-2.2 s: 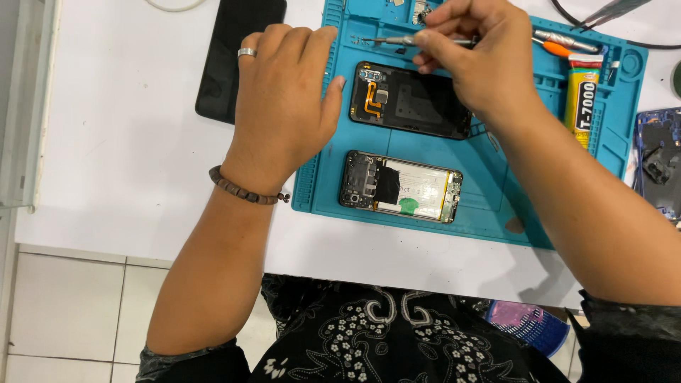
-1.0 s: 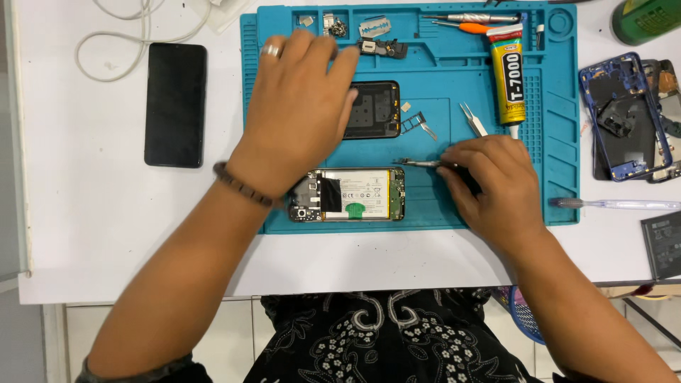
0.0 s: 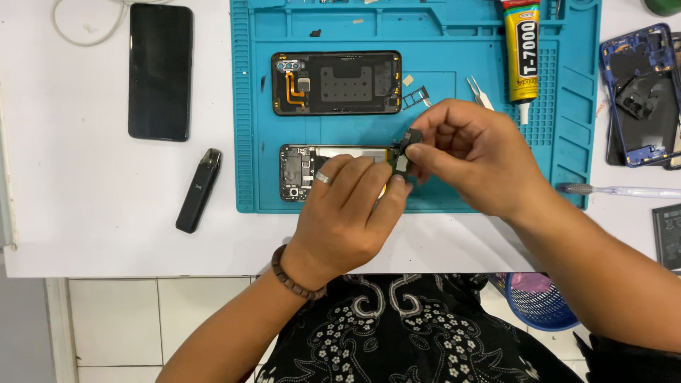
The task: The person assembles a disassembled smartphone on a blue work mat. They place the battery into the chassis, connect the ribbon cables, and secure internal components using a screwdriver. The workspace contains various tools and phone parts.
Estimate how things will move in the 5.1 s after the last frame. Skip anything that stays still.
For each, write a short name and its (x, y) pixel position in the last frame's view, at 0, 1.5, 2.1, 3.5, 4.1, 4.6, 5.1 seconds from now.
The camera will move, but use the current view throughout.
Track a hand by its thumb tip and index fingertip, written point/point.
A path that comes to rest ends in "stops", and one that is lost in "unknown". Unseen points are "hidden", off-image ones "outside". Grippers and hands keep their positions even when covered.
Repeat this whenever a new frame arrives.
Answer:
silver precision screwdriver: (463, 140) (463, 140) (463, 140) (487, 147) (497, 155) (484, 165) (481, 168)
small black speaker module: (404, 155) (393, 171) (392, 174) (396, 165) stops
left hand: (401, 181)/(395, 183) (379, 195)/(383, 198) (382, 198)/(381, 198) (392, 209)/(399, 188) (392, 194)/(390, 198) (400, 187)/(397, 171) (398, 177)/(403, 175)
right hand: (410, 150)/(414, 138) (398, 166)/(396, 146) (399, 170)/(397, 153) (491, 151)/(501, 139) (499, 170)/(505, 152) (490, 175)/(501, 157) (479, 177)/(493, 159)

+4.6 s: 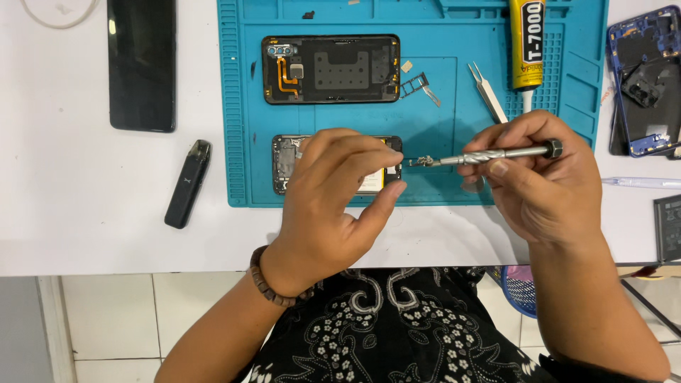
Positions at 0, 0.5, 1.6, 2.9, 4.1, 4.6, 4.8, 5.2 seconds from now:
silver precision screwdriver: (487, 156) (484, 160) (493, 154) (443, 124) (416, 135) (416, 131) (411, 127) (415, 133)
left hand: (400, 180)/(397, 163) (398, 169)/(403, 167) (397, 172)/(399, 172) (415, 206)/(399, 173) stops
right hand: (492, 166)/(503, 147) (481, 169)/(495, 150) (490, 160)/(538, 144) (427, 130)/(447, 104) (386, 148)/(421, 125) (405, 131)/(421, 121) (383, 146)/(407, 104) (387, 125)/(421, 125)

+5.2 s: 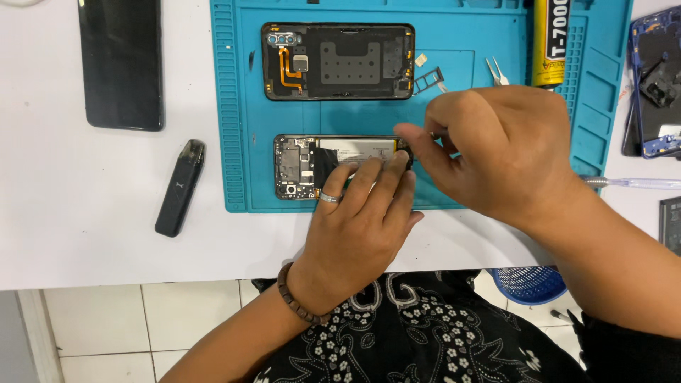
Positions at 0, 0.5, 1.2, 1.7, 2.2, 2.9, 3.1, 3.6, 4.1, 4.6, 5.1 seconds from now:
silver precision screwdriver: (438, 136) (437, 132) (465, 113) (510, 114) (508, 119) (549, 127) (546, 129) (546, 138) (464, 194) (451, 194) (426, 203)
left hand: (424, 205)/(409, 177) (424, 209)/(412, 176) (428, 216)/(416, 178) (429, 169)/(430, 152) (429, 156)/(426, 162) (400, 149)/(406, 157) (398, 150)/(404, 157) (414, 175)/(414, 141) (389, 206)/(399, 192) (391, 205)/(395, 197) (387, 207)/(396, 198)
right hand: (404, 124)/(443, 127) (416, 125)/(438, 113) (434, 119)/(463, 96) (479, 116)/(537, 86) (465, 127)/(531, 98) (529, 123)/(613, 103) (519, 130)/(607, 111) (510, 147)/(597, 123) (445, 201)/(476, 182) (437, 204)/(463, 187) (428, 209)/(451, 206)

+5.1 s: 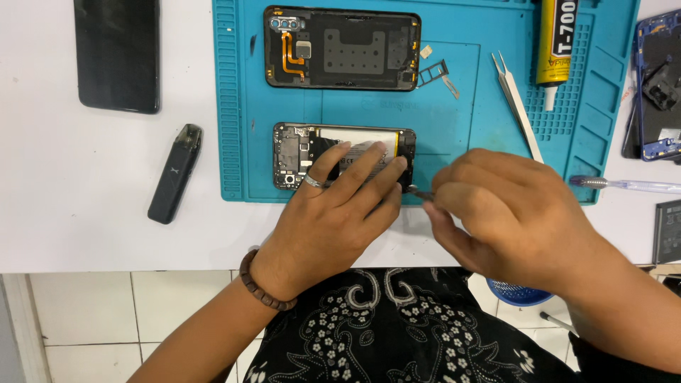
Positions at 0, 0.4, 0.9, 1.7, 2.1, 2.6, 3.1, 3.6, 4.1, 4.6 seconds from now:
silver precision screwdriver: (426, 196) (429, 200) (437, 198) (436, 193) (509, 169) (507, 172) (505, 171) (513, 166) (529, 161) (528, 147)
left hand: (386, 200)/(395, 192) (389, 201)/(395, 194) (388, 200)/(392, 194) (391, 200)/(394, 191) (420, 199)/(419, 195) (428, 195)/(427, 201) (421, 189)/(416, 194) (401, 174)/(400, 175) (398, 173)/(389, 156) (374, 125)/(384, 115)
right hand: (427, 202)/(450, 199) (409, 217)/(454, 211) (412, 204)/(455, 202) (427, 194)/(448, 191) (492, 164)/(550, 147) (474, 171)/(536, 155) (470, 173)/(536, 156) (490, 162)/(552, 148) (512, 152)/(582, 139) (514, 138)/(580, 129)

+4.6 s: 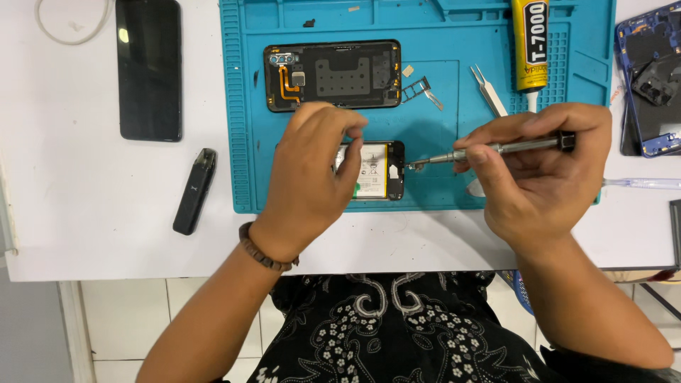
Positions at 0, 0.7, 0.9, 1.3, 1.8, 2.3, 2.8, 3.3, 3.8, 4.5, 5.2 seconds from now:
silver precision screwdriver: (492, 151) (515, 158) (512, 171) (506, 172) (489, 176) (425, 195) (390, 202) (395, 213) (404, 209) (393, 198) (487, 176)
left hand: (357, 140)/(365, 130) (380, 155)/(366, 138) (385, 172)/(372, 153) (388, 178)/(375, 159) (400, 196)/(386, 155) (362, 194)/(370, 190) (361, 198)/(368, 194) (317, 124)/(330, 145) (339, 126)/(343, 145) (357, 183)/(349, 169) (364, 198)/(342, 174)
right hand: (479, 143)/(536, 132) (506, 155)/(572, 139) (497, 171)/(574, 155) (484, 174)/(562, 160) (464, 190)/(526, 167) (410, 203)/(435, 187) (382, 226)/(403, 205) (381, 222)/(415, 218) (382, 214)/(414, 214) (394, 210)/(405, 202) (457, 181)/(518, 161)

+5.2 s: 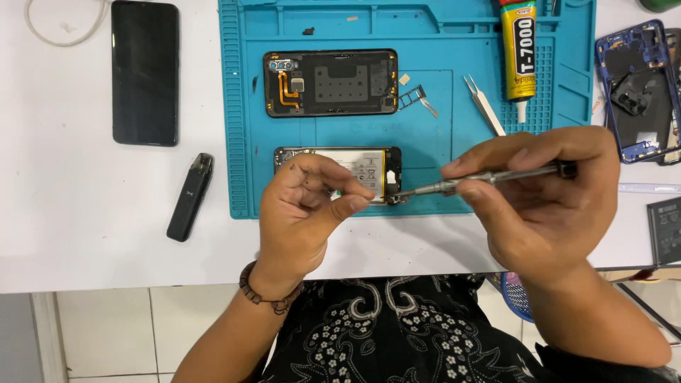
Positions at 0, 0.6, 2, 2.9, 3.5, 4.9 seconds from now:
silver precision screwdriver: (487, 180) (464, 194) (445, 142) (435, 142) stops
left hand: (365, 201)/(344, 178) (367, 197)/(346, 178) (399, 220)/(392, 194) (399, 214)/(391, 196) stops
right hand: (459, 184)/(518, 166) (442, 211)/(497, 193) (427, 146)/(454, 128) (408, 155)/(444, 130) (418, 138)/(450, 129) (417, 147)/(433, 124)

